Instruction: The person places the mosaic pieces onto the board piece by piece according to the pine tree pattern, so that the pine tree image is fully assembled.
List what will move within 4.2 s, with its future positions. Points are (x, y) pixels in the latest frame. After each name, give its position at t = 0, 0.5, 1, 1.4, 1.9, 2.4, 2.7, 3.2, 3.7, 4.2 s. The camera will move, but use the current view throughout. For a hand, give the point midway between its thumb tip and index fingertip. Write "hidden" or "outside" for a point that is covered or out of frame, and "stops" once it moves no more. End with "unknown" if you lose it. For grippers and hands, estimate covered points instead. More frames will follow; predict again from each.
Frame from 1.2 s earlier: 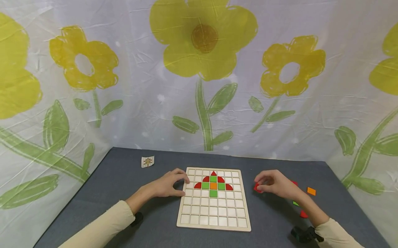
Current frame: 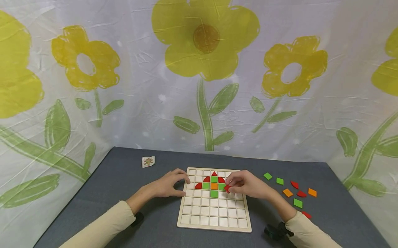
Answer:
red quarter-circle mosaic piece: (228, 189) (218, 190) (210, 191) (207, 192) stops
right hand: (222, 187) (213, 187) (205, 187) (202, 188) (201, 189) (201, 191) (201, 191) (208, 189) (222, 190) (243, 192)

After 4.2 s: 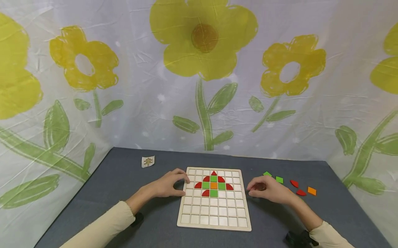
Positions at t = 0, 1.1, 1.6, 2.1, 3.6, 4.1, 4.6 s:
red quarter-circle mosaic piece: (306, 214) (306, 214) (306, 214) (305, 214) (295, 203) (285, 196) (274, 193)
right hand: (243, 191) (278, 197) (293, 203) (296, 209) (288, 200) (276, 194) (264, 193)

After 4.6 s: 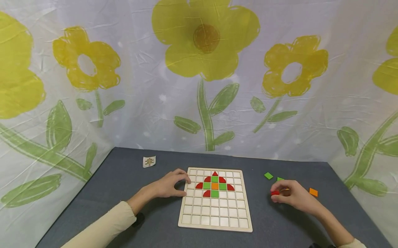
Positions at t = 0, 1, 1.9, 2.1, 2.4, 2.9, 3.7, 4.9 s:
red quarter-circle mosaic piece: (275, 194) (246, 194) (225, 194) stops
right hand: (265, 194) (239, 193) (219, 192) (217, 192) (216, 192) (216, 192) (219, 191) (265, 187)

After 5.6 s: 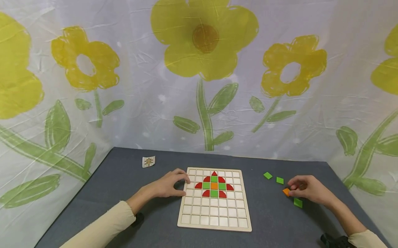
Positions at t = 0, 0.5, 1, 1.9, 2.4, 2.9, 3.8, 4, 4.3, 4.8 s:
orange square mosaic piece: (287, 192) (287, 192) (286, 191) (278, 191) (265, 193) (251, 194) (229, 197) (225, 198) (219, 199) (214, 200)
right hand: (281, 188) (279, 190) (277, 191) (270, 187) (257, 189) (244, 191) (223, 193) (219, 194) (214, 195) (209, 197)

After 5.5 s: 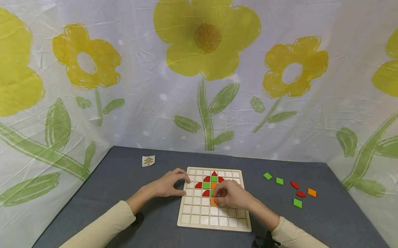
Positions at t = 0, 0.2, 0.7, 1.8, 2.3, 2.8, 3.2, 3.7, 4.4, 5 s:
right hand: (209, 199) (210, 199) (225, 195) (275, 192) (291, 191) (297, 190) (295, 189) (292, 197) (289, 202) (291, 203)

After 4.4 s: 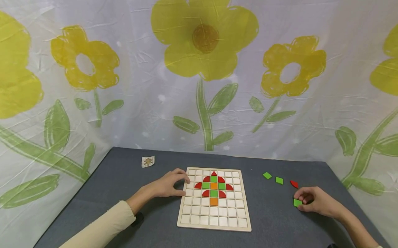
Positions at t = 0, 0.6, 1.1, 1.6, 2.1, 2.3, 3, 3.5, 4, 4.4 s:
green square mosaic piece: (298, 203) (298, 204) (290, 198) (274, 194) (253, 196) (243, 197) (221, 199) (208, 199) (205, 200) (205, 201)
right hand: (289, 202) (291, 202) (285, 197) (268, 191) (247, 193) (238, 193) (216, 195) (203, 195) (200, 197) (200, 198)

